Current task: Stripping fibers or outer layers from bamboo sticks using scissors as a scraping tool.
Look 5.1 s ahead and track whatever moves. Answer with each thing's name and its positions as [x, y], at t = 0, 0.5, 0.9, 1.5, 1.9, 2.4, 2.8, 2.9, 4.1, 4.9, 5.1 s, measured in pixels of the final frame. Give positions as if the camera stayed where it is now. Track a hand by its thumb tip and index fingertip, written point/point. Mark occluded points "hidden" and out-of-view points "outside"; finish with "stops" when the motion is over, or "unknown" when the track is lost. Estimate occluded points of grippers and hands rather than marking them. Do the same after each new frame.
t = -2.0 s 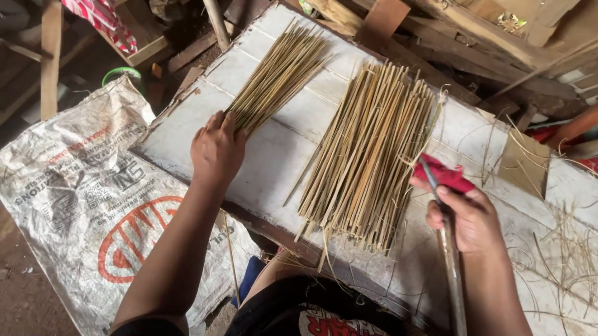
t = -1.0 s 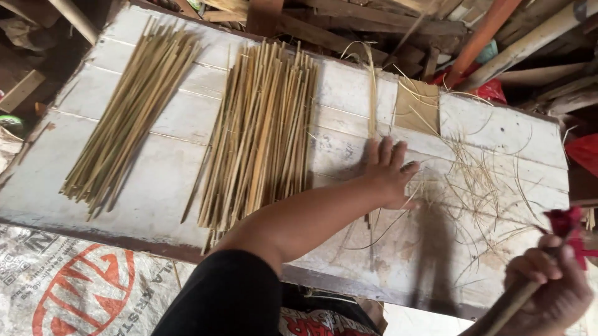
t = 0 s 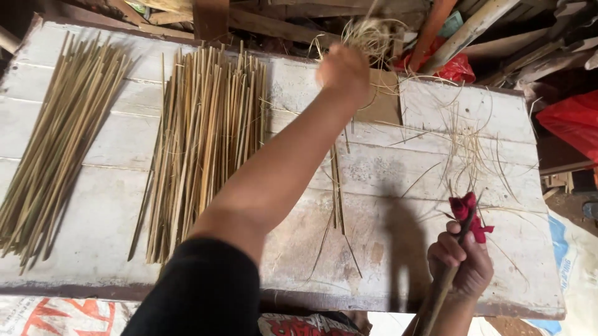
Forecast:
long-handled knife: [447, 278] [418, 285] [389, 297] [401, 293] [327, 306] [410, 290] [402, 289] [454, 279] [357, 311] [426, 277] [402, 281]
thin bamboo stick: [338, 168] [254, 81] [300, 97] [358, 236] [283, 253] [333, 232] [333, 240] [331, 231] [332, 219] [336, 243] [333, 222]
thin greenish bamboo stick: [334, 173] [274, 104] [256, 160] stops
left hand: [354, 88]/[349, 51] [254, 144]/[255, 132] [270, 206]/[289, 186] [293, 282]/[300, 261] [288, 260]/[293, 258] [258, 273]/[265, 274] [264, 279]/[262, 288] [260, 283]/[268, 279] [274, 274]/[283, 277] [268, 295]/[273, 294] [267, 275]/[274, 277]
right hand: [469, 237]/[463, 213] [434, 241]/[425, 224] [399, 239]/[377, 197] [406, 236]/[404, 201] [311, 261]/[303, 239] [399, 222]/[398, 186] [382, 223]/[366, 198] [451, 200]/[441, 171] [341, 240]/[344, 209] [408, 210]/[404, 191] [393, 221]/[392, 218]

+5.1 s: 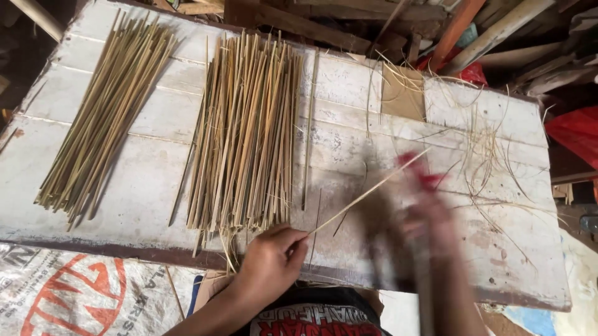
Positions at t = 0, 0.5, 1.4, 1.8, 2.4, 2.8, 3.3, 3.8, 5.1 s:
long-handled knife: [422, 257] [380, 270] [421, 244] [403, 250] [352, 275] [367, 273] [408, 254] [382, 253] [438, 238]
thin bamboo stick: [363, 197] [323, 219] [351, 202] [351, 201] [308, 235] [314, 239] [243, 115] [297, 203] [359, 209]
left hand: [301, 241]/[308, 243] [299, 233]/[307, 235] [289, 239]/[295, 240] [279, 240]/[286, 241] [297, 242]/[303, 242] [308, 245]/[311, 252] [257, 140]/[276, 139] [287, 208]/[296, 198] [295, 255]/[288, 272]
right hand: [416, 201]/[414, 199] [370, 205]/[364, 193] [399, 189]/[392, 155] [383, 198]/[372, 182] [339, 227]/[336, 205] [344, 228]/[332, 214] [411, 221]/[391, 201] [377, 204]/[365, 181] [420, 177]/[417, 163]

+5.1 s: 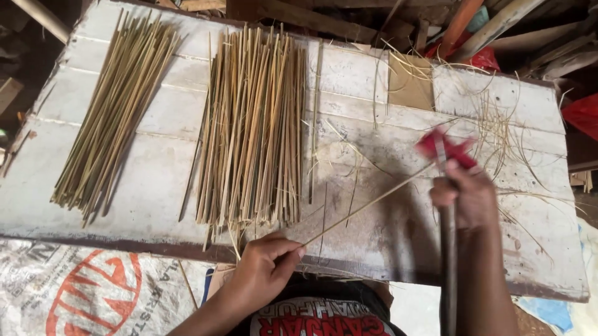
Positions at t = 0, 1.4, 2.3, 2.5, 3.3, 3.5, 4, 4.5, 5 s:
long-handled knife: [448, 233] [429, 229] [360, 271] [431, 243] [349, 262] [433, 240] [387, 243] [435, 208] [294, 171]
thin bamboo stick: [366, 205] [355, 205] [353, 197] [353, 201] [347, 195] [346, 202] [338, 200] [245, 184] [108, 106]
left hand: [303, 252]/[296, 268] [302, 254]/[309, 247] [303, 247]/[313, 247] [292, 249]/[301, 244] [295, 223]/[304, 220] [275, 237]/[281, 237] [269, 234]/[276, 242] [190, 228]/[187, 243] [111, 151]/[92, 143]
right hand: [429, 171]/[425, 158] [417, 167]/[403, 152] [345, 222]/[332, 190] [408, 181]/[401, 157] [327, 223]/[318, 215] [413, 176]/[407, 167] [366, 198]/[354, 185] [437, 149]/[423, 126] [234, 108]/[227, 100]

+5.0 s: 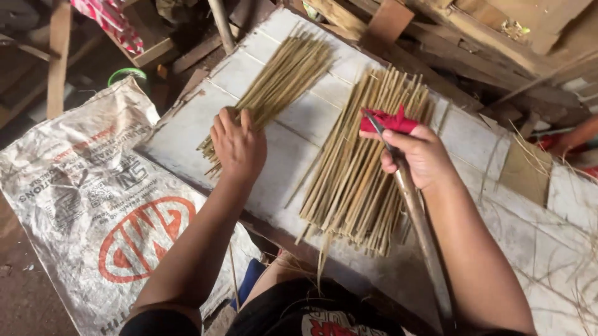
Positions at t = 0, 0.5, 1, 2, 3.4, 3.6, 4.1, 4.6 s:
long-handled knife: [414, 210] [444, 245] [478, 310] outside outside [457, 329] [438, 324] [433, 316]
thin bamboo stick: hidden hidden [382, 152] [477, 266] [467, 263] [471, 265] [457, 261] [466, 255]
left hand: [253, 128]/[246, 117] [308, 160]/[301, 169] [346, 184]/[345, 178] [405, 264]/[400, 276] [397, 281]/[413, 273] [406, 283]/[423, 282] [404, 278]/[411, 279] [409, 263]/[413, 264]
right hand: [383, 135]/[377, 126] [432, 197]/[418, 170] [480, 276]/[469, 251] [495, 278]/[476, 255] [549, 270]/[545, 243] [444, 280]/[434, 263] [440, 277]/[434, 250] [432, 273]/[432, 245]

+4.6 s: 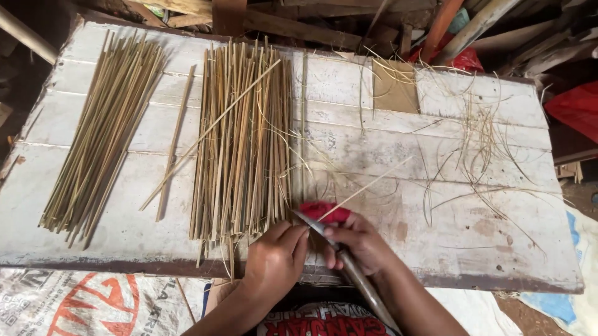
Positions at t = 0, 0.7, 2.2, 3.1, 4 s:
long-handled knife: [348, 266] [405, 248] [348, 258] [337, 268] [332, 268]
thin bamboo stick: [348, 200] [340, 212] [317, 205] [318, 213] [320, 211]
left hand: [302, 233]/[306, 232] [283, 245]/[290, 244] [290, 226]/[295, 227] [287, 248]/[293, 258] [285, 257]/[299, 248]
right hand: [332, 228]/[330, 200] [384, 197]/[377, 181] [324, 220]/[314, 206] [322, 233]/[310, 212] [313, 244]/[294, 224]

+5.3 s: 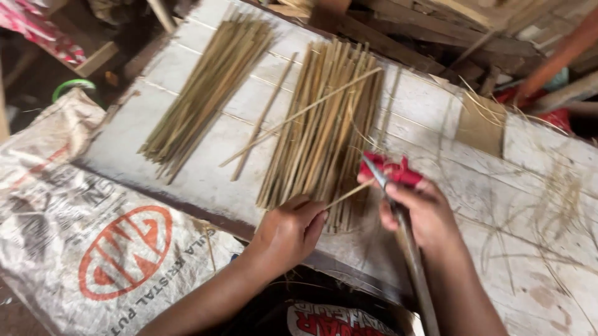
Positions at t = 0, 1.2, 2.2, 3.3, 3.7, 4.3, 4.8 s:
long-handled knife: [406, 243] [422, 228] [415, 288] [435, 293] [560, 293] [544, 296] [517, 278]
thin pale bamboo stick: [301, 114] [313, 108] [447, 219] [461, 216] [436, 217] [441, 215] [444, 228]
left hand: [318, 214]/[325, 210] [268, 146]/[275, 140] [363, 234]/[368, 234] [375, 247]/[379, 254] [346, 255]/[353, 258] [352, 256]/[367, 247] [355, 261]/[368, 253]
right hand: [389, 183]/[377, 171] [411, 186]/[401, 170] [402, 235]/[395, 226] [429, 242]/[430, 210] [579, 226]/[569, 202] [561, 220]/[553, 197] [524, 211]/[510, 187]

